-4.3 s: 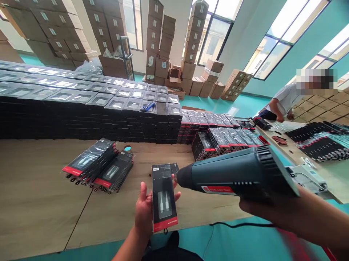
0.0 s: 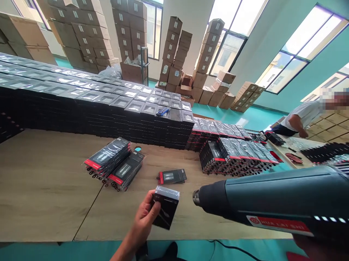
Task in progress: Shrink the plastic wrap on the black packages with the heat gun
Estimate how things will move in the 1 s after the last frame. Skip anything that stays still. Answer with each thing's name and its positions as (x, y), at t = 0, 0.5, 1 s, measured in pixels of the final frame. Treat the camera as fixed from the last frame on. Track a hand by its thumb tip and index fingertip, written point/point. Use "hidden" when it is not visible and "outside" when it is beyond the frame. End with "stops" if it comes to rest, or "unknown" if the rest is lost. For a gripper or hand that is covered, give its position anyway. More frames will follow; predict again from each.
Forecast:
black cable box in plastic wrap: (165, 207) (172, 228) (174, 228)
left hand: (159, 199)/(164, 191) (161, 201)/(171, 193) (171, 200)/(166, 193)

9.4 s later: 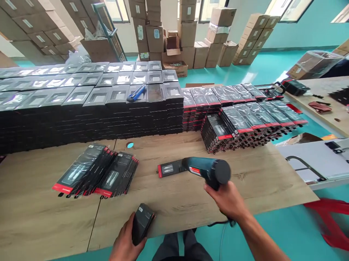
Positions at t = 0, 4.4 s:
dark teal heat gun: (209, 171) outside
black cable box in plastic wrap: (142, 223) (159, 197)
left hand: (141, 234)/(134, 211) (131, 187)/(154, 169)
right hand: (203, 185)/(207, 189) outside

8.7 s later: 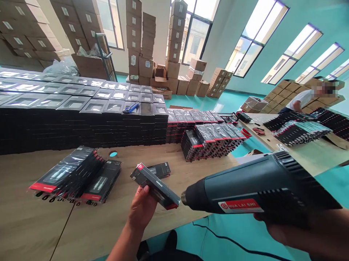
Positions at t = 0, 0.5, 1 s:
black cable box in plastic wrap: (155, 186) (162, 202) (165, 204)
left hand: (148, 185)/(149, 180) (137, 187)/(160, 181) (154, 186)/(170, 183)

